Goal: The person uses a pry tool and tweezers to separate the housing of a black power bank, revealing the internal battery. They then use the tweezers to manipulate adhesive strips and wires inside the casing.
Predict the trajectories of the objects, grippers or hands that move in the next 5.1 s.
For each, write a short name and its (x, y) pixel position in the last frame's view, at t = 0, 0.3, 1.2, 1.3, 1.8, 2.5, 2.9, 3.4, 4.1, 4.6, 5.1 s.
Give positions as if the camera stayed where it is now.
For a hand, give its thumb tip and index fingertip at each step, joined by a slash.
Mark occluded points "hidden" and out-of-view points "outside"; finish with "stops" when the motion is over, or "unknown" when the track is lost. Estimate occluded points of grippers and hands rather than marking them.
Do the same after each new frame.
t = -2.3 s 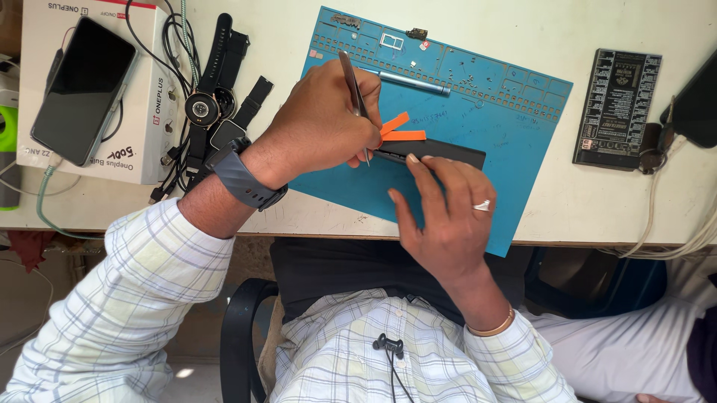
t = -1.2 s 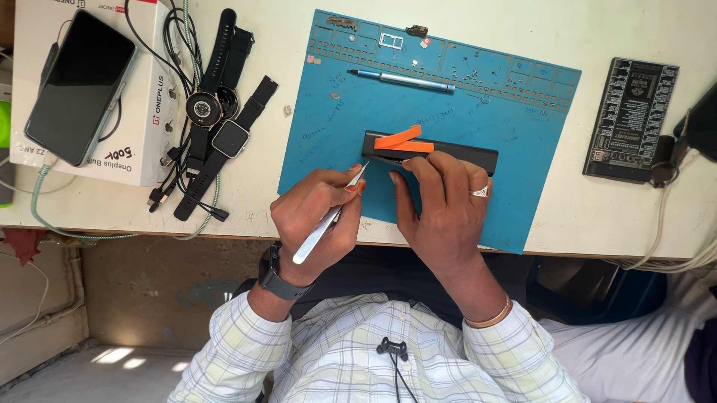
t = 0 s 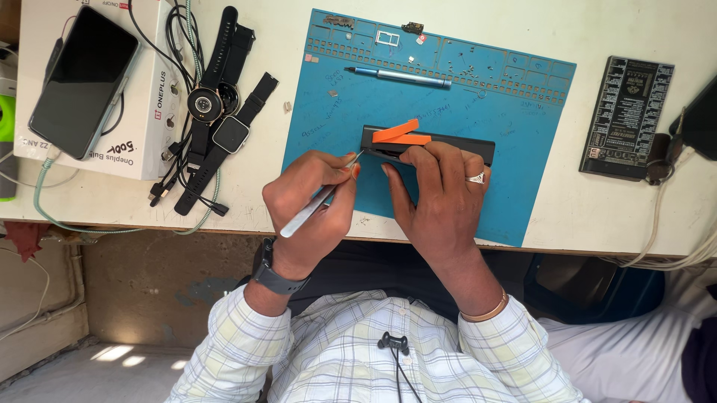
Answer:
silver metal tweezers: (320, 197) (325, 201) (320, 148) (306, 128) (305, 148) (342, 193) (322, 90) (304, 159) (347, 201) (311, 103) (323, 85)
left hand: (351, 167)/(341, 174) (355, 167)/(346, 176) (353, 138)/(342, 146) (357, 128)/(344, 134) (346, 148)/(335, 153) (364, 164)/(356, 175) (360, 126)/(344, 126) (349, 152)/(340, 161) (362, 170)/(357, 177) (358, 136)/(339, 135) (360, 133)/(343, 131)
right hand: (389, 167)/(409, 155) (390, 168)/(409, 155) (400, 155)/(411, 146) (398, 154)/(410, 145) (394, 161)/(407, 154) (388, 166)/(409, 154) (388, 167)/(411, 156) (387, 165)/(411, 156) (390, 164)/(413, 154) (389, 171)/(413, 160) (386, 175)/(411, 163)

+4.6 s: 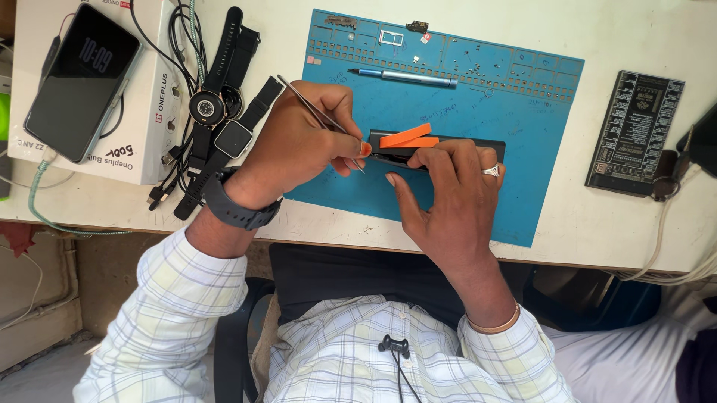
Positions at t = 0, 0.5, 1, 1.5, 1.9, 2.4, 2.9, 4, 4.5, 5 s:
black power bank with orange strap: (437, 151) (437, 152) (436, 139) (437, 133) (429, 134) (432, 136) (474, 152) (492, 146) (485, 155) (481, 139)
silver metal tweezers: (320, 119) (333, 100) (327, 130) (289, 117) (297, 117) (298, 150) stops
left hand: (362, 141)/(344, 141) (364, 139)/(347, 137) (365, 133)/(348, 135) (318, 138)/(301, 112) (295, 140)/(283, 125) (359, 147)/(414, 113) (467, 209)/(480, 112) (486, 188)/(506, 96) (476, 204)/(500, 116) (464, 169)/(491, 83)
right hand: (392, 177)/(417, 167) (389, 181)/(415, 170) (401, 168)/(417, 155) (428, 151)/(436, 152) (475, 179)/(523, 118) (466, 160)/(490, 99) (493, 225)/(530, 122) (500, 173)/(539, 98) (488, 196)/(546, 120) (488, 157)/(516, 103)

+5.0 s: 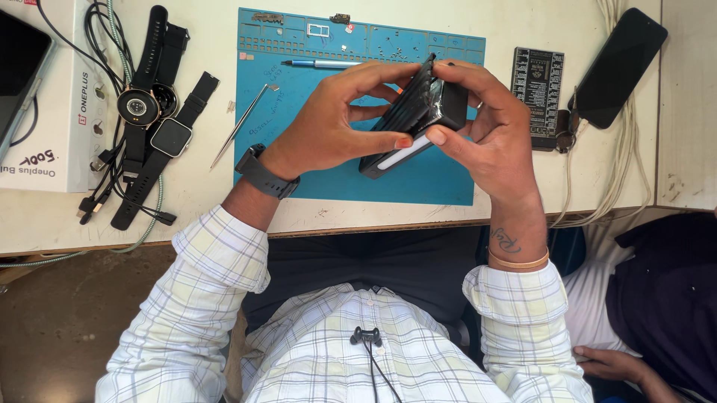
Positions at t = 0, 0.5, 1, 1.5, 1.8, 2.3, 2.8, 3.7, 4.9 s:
black power bank with orange strap: (416, 118) (401, 112) (421, 119) (428, 127) (430, 127) (385, 137) (364, 160) (393, 140) (383, 166)
left hand: (406, 146)/(416, 65) (386, 132)/(400, 62) (409, 135)/(427, 61) (382, 171)/(407, 107) (383, 171)/(406, 110) (350, 163)/(354, 130) (340, 163)/(341, 146) (368, 168)/(368, 145) (359, 174)/(363, 153)
right hand: (424, 133)/(439, 81) (408, 122)/(419, 59) (435, 134)/(458, 96) (445, 153)/(470, 113) (450, 157)/(476, 117) (428, 148)/(435, 111) (371, 161)/(362, 145) (421, 143)/(457, 95) (399, 164)/(385, 151)

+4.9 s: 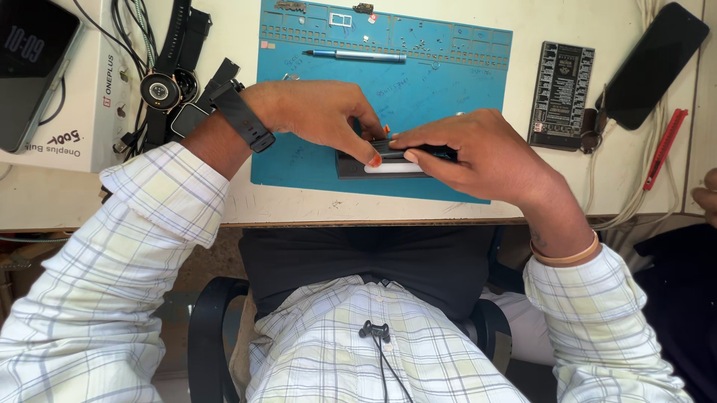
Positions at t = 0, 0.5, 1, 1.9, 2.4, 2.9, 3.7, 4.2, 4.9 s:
black power bank with orange strap: (398, 160) (395, 173) (393, 156) (394, 152) (393, 153) (393, 147) (397, 158) (396, 174) (397, 175)
silver metal tweezers: (268, 99) (268, 99) (268, 99) (261, 111) (235, 99) (270, 104) (268, 130) (301, 145) (319, 116)
left hand: (373, 167)/(378, 147) (357, 140)/(348, 132) (371, 172)/(371, 146) (266, 127)/(258, 114) (255, 121)/(254, 110) (286, 130)/(279, 102) (281, 151)/(282, 143) (326, 182)/(320, 171) (326, 163)/(332, 157)
right hand: (414, 159)/(400, 145) (409, 177)/(398, 165) (412, 142)/(403, 137) (410, 141)/(402, 133) (410, 141)/(402, 133) (401, 139)/(405, 128) (358, 179)/(401, 154) (377, 195)/(396, 182) (363, 201)/(399, 183)

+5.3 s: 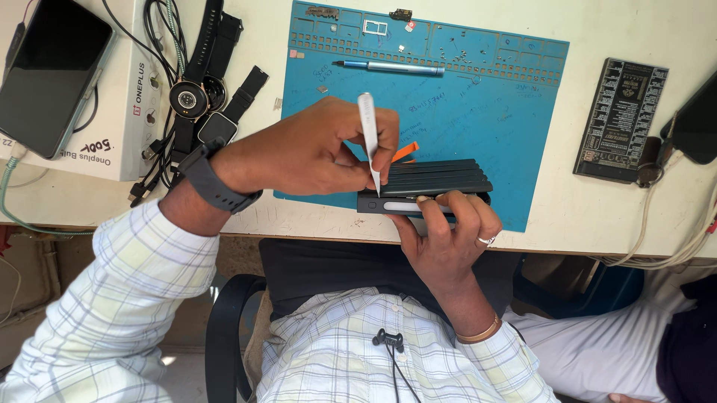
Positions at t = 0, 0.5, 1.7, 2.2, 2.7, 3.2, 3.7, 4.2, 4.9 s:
black power bank with orange strap: (423, 187) (421, 178) (421, 161) (420, 163) (423, 168) (422, 164) (421, 161) (419, 164) (420, 170)
silver metal tweezers: (371, 140) (371, 129) (367, 202) (313, 113) (325, 126) (394, 119) (334, 184) (272, 126) (326, 151)
left hand: (375, 179)/(372, 168) (382, 172)/(374, 158) (365, 186)/(371, 183) (326, 148)/(339, 137) (336, 156)/(348, 148) (381, 153)/(387, 139) (344, 175)/(347, 173) (313, 155)/(306, 138) (348, 160)/(342, 158)
right hand: (385, 214)/(422, 201) (386, 207)/(417, 187) (390, 184)/(411, 155) (375, 196)/(415, 163) (378, 199)/(417, 172) (379, 194)/(413, 160) (375, 187)/(410, 153) (379, 194)/(413, 163) (379, 197)/(415, 165)

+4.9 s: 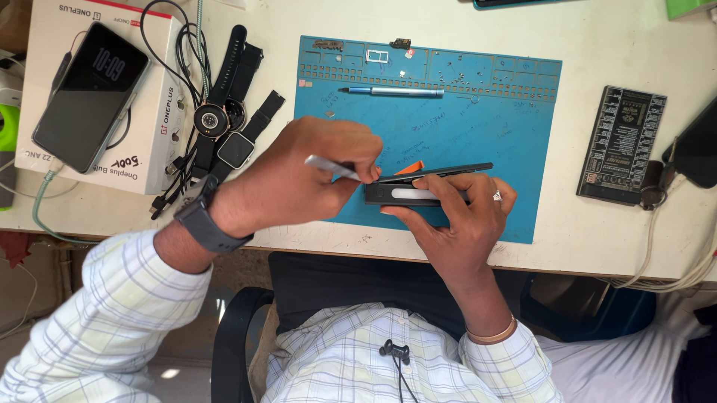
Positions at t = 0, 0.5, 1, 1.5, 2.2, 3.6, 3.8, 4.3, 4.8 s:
silver metal tweezers: (336, 169) (359, 174) (319, 171) (328, 163) (334, 246) (333, 145) (358, 242) (313, 165) (321, 149)
left hand: (357, 177)/(351, 175) (359, 178)/(368, 177) (352, 173)/(347, 176) (355, 169)/(350, 171) (359, 209)/(354, 211) (349, 165)/(352, 166) (365, 211)/(369, 202) (355, 170)/(345, 174) (354, 168)/(342, 169)

